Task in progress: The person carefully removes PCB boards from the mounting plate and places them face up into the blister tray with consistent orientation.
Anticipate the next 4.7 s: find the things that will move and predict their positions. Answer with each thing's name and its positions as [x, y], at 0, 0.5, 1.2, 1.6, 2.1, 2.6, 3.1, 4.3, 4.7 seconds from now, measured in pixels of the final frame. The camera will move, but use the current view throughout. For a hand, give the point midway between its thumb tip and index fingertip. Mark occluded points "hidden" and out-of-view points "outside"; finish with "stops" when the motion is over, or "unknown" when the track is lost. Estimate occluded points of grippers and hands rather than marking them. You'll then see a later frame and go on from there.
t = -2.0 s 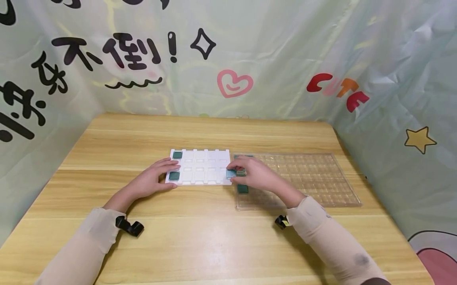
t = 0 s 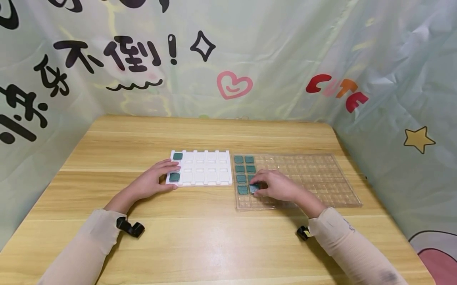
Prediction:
right hand: [255, 190] [254, 190] [256, 192] [255, 190] [240, 179] [218, 171] [204, 167] [181, 156] [179, 154]

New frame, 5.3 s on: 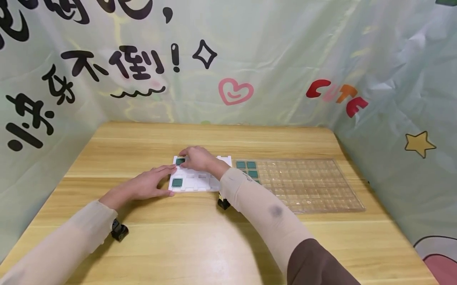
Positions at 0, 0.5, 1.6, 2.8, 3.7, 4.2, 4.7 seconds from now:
small green square PCB: [181, 162] [181, 161] [183, 159] [203, 158] [217, 161] [226, 167] [236, 175]
right hand: [182, 161] [181, 162] [183, 159] [202, 159] [217, 163] [228, 170] [237, 178]

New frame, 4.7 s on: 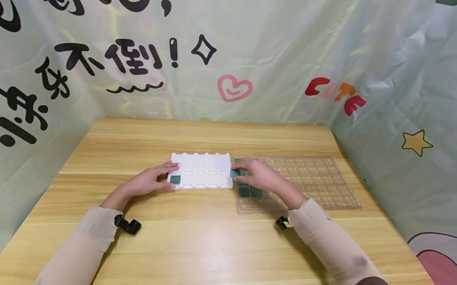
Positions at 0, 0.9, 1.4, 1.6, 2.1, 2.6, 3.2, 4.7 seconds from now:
small green square PCB: [235, 173] [246, 193] [246, 201] [247, 202] [249, 204] [248, 205] [248, 199] [248, 199]
right hand: [236, 176] [247, 195] [248, 203] [248, 205] [250, 206] [250, 207] [249, 196] [195, 176]

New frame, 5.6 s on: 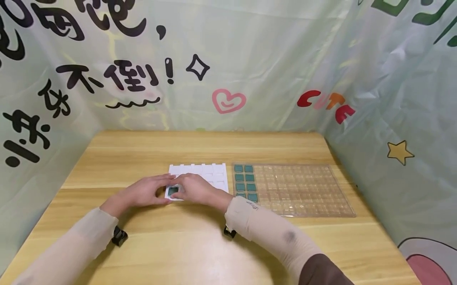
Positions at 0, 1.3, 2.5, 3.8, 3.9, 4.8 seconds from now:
small green square PCB: [174, 191] [173, 191] [191, 186] [226, 185] [229, 186] [250, 197]
right hand: [171, 191] [173, 192] [191, 187] [228, 187] [230, 188] [250, 197]

